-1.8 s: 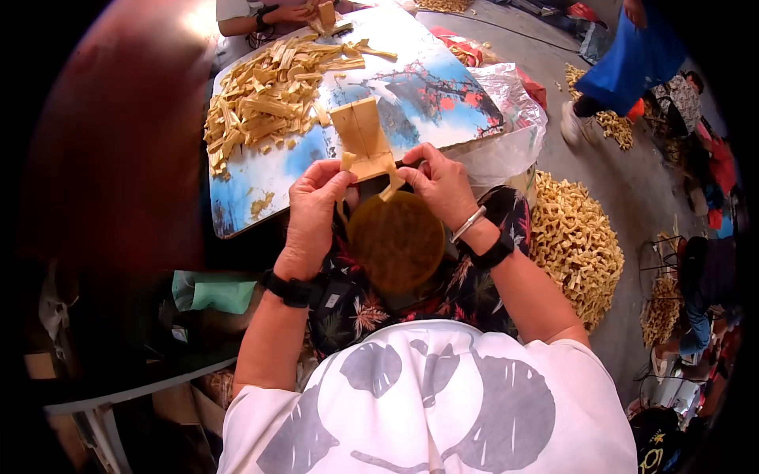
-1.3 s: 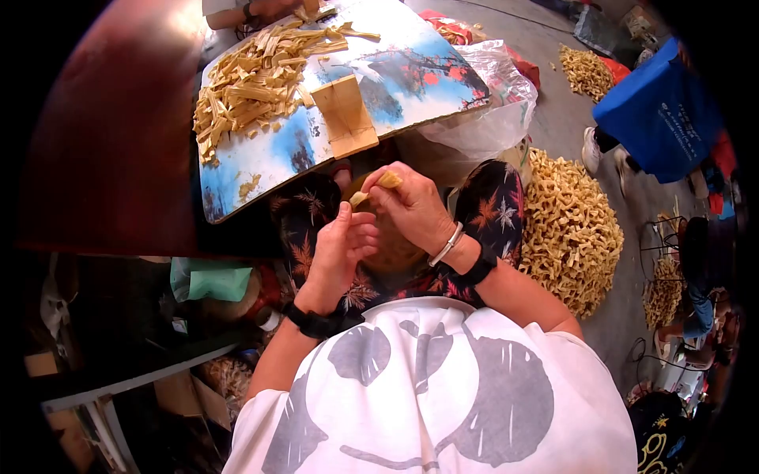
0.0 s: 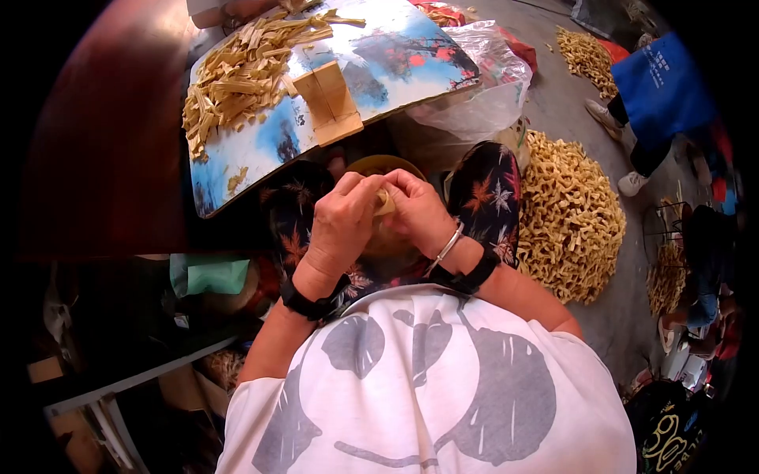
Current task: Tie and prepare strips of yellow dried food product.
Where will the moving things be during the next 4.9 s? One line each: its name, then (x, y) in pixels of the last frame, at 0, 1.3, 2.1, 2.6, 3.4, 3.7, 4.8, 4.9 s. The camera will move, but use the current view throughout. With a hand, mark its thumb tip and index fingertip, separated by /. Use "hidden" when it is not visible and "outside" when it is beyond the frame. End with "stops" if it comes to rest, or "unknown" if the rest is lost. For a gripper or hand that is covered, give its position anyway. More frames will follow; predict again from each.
yellow dried tofu skin strip: (384, 201) (348, 186) (367, 205) (348, 168) (321, 93) (323, 90) (357, 204) (354, 202)
left hand: (375, 195)/(383, 181) (359, 197)/(362, 186) (358, 215)/(360, 212) (347, 173)/(346, 166) (307, 99)/(307, 103) (308, 92)/(312, 97) (343, 195)/(358, 200) (352, 197)/(365, 198)
right hand: (381, 182)/(374, 188) (373, 196)/(376, 190) (371, 194)/(371, 190) (351, 180)/(359, 178) (333, 74)/(344, 86) (337, 83)/(342, 83) (351, 216)/(352, 217) (357, 229)/(357, 224)

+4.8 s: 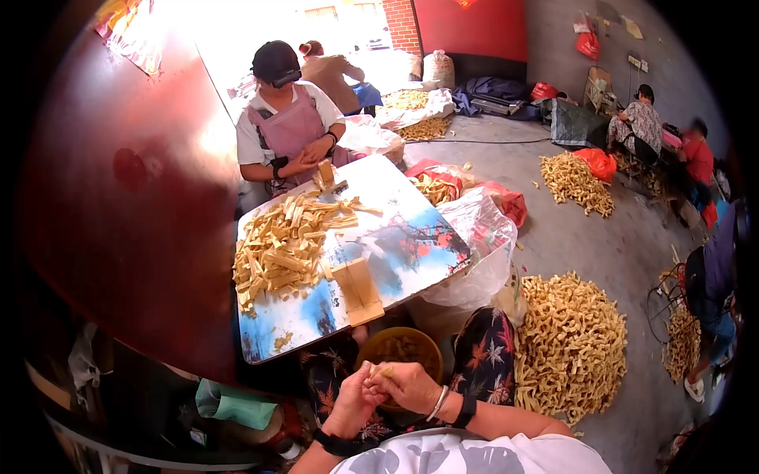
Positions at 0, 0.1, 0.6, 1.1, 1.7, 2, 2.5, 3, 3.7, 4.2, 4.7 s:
yellow dried tofu skin strip: (379, 371) (378, 369) (407, 370) (397, 373) (381, 358) (375, 347) (391, 360) (384, 367) (351, 281) (362, 314) (384, 363)
left hand: (369, 363)/(380, 367) (376, 365)/(385, 366) (399, 369)/(407, 354) (391, 368)/(399, 351) (368, 354)/(369, 349) (377, 358)/(380, 351) (385, 370)/(387, 371) (374, 374)/(377, 377) (342, 282)/(344, 285) (356, 320)/(360, 317) (385, 365)/(391, 360)
right hand: (376, 380)/(376, 380) (380, 388)/(380, 385) (408, 352)/(404, 358) (405, 363)/(390, 367) (397, 360)/(396, 366) (387, 365)/(389, 366) (388, 345)/(388, 350) (390, 356)/(392, 358) (362, 276)/(364, 272) (369, 326)/(376, 319) (386, 383)/(388, 380)

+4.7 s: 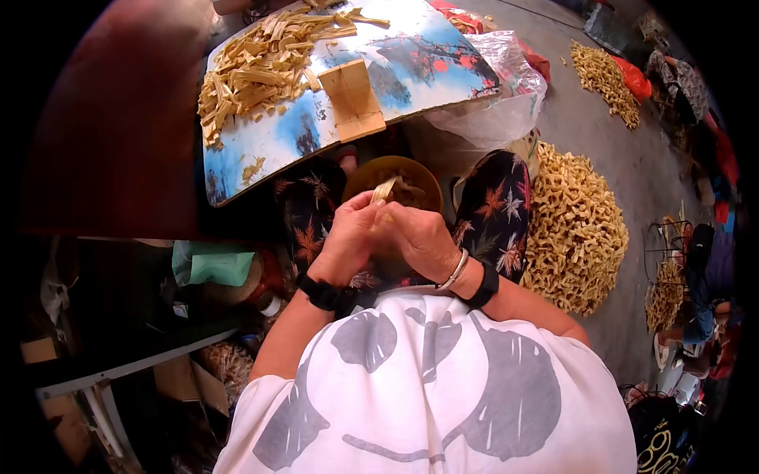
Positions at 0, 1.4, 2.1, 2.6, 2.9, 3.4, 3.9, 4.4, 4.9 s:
yellow dried tofu skin strip: (383, 192) (381, 203) (391, 201) (378, 204) (367, 154) (349, 85) (352, 129) (398, 193) (402, 216)
left hand: (383, 196)/(390, 191) (368, 198)/(367, 196) (391, 213)/(392, 202) (365, 206)/(372, 210) (352, 166)/(350, 162) (338, 87)/(338, 91) (347, 136)/(354, 130) (386, 209)/(392, 202) (391, 210)/(397, 201)
right hand: (386, 219)/(388, 215) (394, 207)/(389, 211) (388, 186)/(390, 185) (389, 195)/(391, 195) (379, 139)/(377, 147) (362, 82)/(367, 78) (371, 143)/(377, 130) (378, 241)/(379, 231) (404, 195)/(407, 200)

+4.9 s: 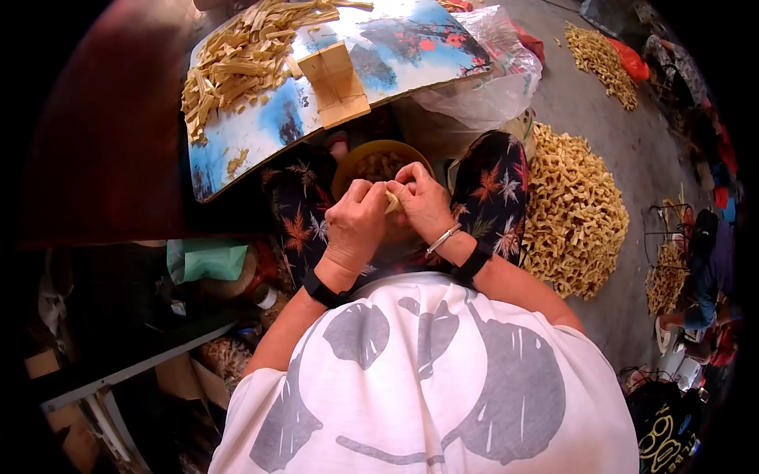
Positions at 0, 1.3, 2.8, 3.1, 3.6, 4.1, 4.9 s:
yellow dried tofu skin strip: (391, 201) (353, 177) (327, 70) (365, 75) hidden hidden hidden
left hand: (379, 196)/(384, 186) (353, 178)/(354, 168) (313, 76)/(312, 77) (282, 89)/(292, 86) (235, 126)/(241, 116) (294, 182)/(295, 165) (368, 259)/(374, 248)
right hand: (392, 179)/(396, 184) (372, 193)/(376, 183) (343, 63)/(350, 61) (371, 72)/(370, 73) (541, 156)/(535, 152) (515, 262)/(512, 259) (522, 238)/(523, 238)

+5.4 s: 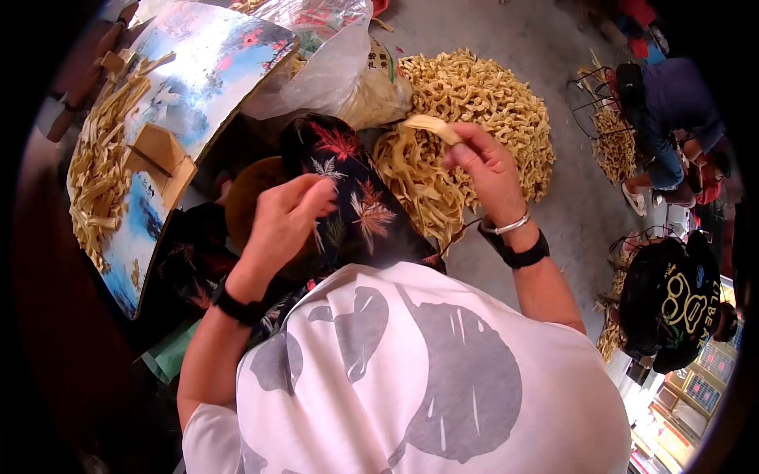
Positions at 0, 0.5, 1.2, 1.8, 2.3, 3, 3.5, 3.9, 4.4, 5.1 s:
long yellow dried tofu skin strip: (429, 126) (315, 193) (300, 164) (239, 138) (291, 223) (255, 199) (230, 161) (257, 236) (274, 238) (275, 256)
left hand: (329, 186)/(335, 185) (311, 174)/(336, 174) (210, 205)/(240, 189) (255, 189)/(272, 182) (278, 218)/(286, 207) (230, 218)/(237, 217) (215, 226)/(219, 221) (213, 234)/(221, 236) (251, 230)/(275, 221) (268, 233)/(277, 236)
right hand: (453, 147)/(443, 134) (376, 243)/(369, 203) (463, 134)/(471, 130) (277, 5)/outside (326, 219)/(322, 208) (293, 196)/(299, 181) (321, 131)/(323, 125) (291, 224)/(294, 213) (308, 246)/(292, 240) (273, 259)/(274, 253)

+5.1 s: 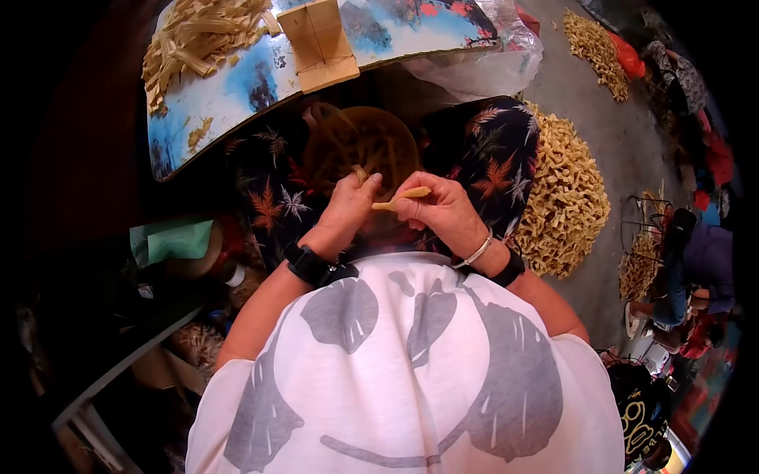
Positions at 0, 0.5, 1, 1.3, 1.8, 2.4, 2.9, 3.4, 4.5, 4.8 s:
long yellow dried tofu skin strip: (382, 204) (380, 193) (366, 187) (357, 201) (354, 189) (360, 182) (342, 171) (366, 177) (312, 40) (315, 24)
left hand: (378, 178)/(380, 186) (366, 184)/(365, 180) (353, 195)/(353, 187) (351, 194)/(347, 178) (344, 190)/(342, 176) (336, 173)/(339, 176) (351, 176)/(351, 160) (362, 189)/(361, 186) (290, 52)/(293, 59) (295, 27)/(297, 38)
right hand: (396, 206)/(397, 202) (388, 178)/(394, 174) (365, 177)/(370, 172) (353, 189)/(361, 181) (363, 192)/(361, 178) (373, 193)/(385, 181) (365, 170)/(375, 157) (367, 158)/(373, 157) (338, 22)/(345, 30) (338, 15)/(348, 15)

